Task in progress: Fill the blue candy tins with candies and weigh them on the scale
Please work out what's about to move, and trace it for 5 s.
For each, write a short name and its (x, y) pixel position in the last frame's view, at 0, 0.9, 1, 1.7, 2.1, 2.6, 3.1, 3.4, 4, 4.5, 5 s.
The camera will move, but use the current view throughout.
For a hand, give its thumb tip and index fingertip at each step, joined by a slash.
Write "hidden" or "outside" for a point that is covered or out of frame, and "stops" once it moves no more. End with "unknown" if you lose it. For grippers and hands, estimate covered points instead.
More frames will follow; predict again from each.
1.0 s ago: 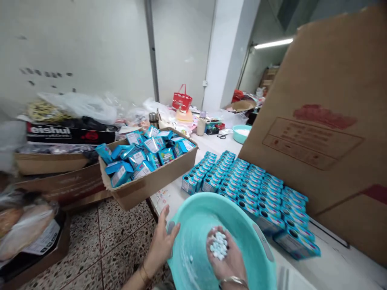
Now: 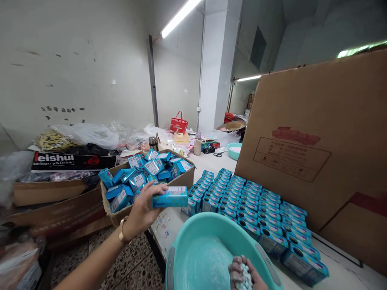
blue candy tin: (170, 197) (224, 286) (225, 285) (225, 280) (231, 285) (231, 287) (234, 282) (220, 266) (189, 237) stops
handful of pale blue candies: (244, 276) (256, 273) (255, 275) (253, 276) (256, 278) (254, 278) hidden hidden hidden hidden hidden
left hand: (164, 201)/(164, 192) outside/(226, 273) outside/(227, 273) outside/(231, 272) outside/(236, 279) outside/(237, 277) outside/(238, 271) (225, 283)/(221, 258) (194, 247)/(188, 236) (194, 246)/(189, 235) (194, 244)/(189, 234)
right hand: (241, 257)/(243, 259) (265, 248)/(260, 256) (263, 249)/(257, 257) (261, 247)/(257, 256) (263, 249)/(256, 255) (264, 248)/(257, 256) (274, 253)/(254, 260) (265, 242)/(251, 243) outside (193, 285)/(194, 278) outside

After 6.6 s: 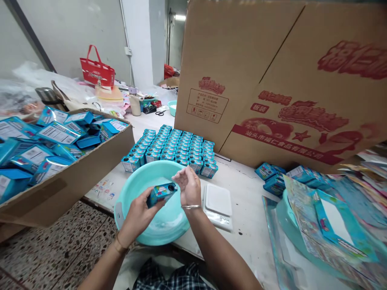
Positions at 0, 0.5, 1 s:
blue candy tin: (161, 193) (145, 195) (145, 200)
left hand: (164, 200)/(161, 191) (151, 200)/(147, 191) (148, 206)/(144, 194)
right hand: (189, 166)/(183, 174) (165, 229)/(164, 223) (170, 199)/(166, 199)

